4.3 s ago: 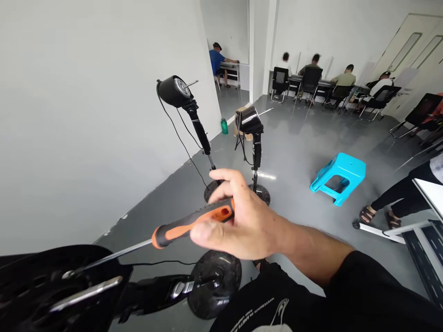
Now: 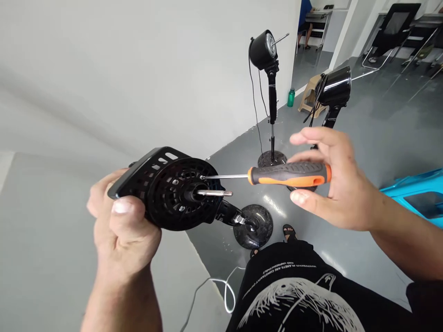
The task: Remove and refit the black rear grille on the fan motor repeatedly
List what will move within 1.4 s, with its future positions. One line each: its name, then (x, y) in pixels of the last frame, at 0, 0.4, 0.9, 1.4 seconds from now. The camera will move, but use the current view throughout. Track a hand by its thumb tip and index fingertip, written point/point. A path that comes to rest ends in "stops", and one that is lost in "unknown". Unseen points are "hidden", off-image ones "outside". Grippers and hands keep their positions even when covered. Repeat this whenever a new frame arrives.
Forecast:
orange and black screwdriver: (273, 174) (271, 172) (270, 170) (302, 163)
right hand: (288, 187)/(290, 153) (287, 171)/(287, 154) (283, 161)/(290, 169) (313, 165)/(316, 163)

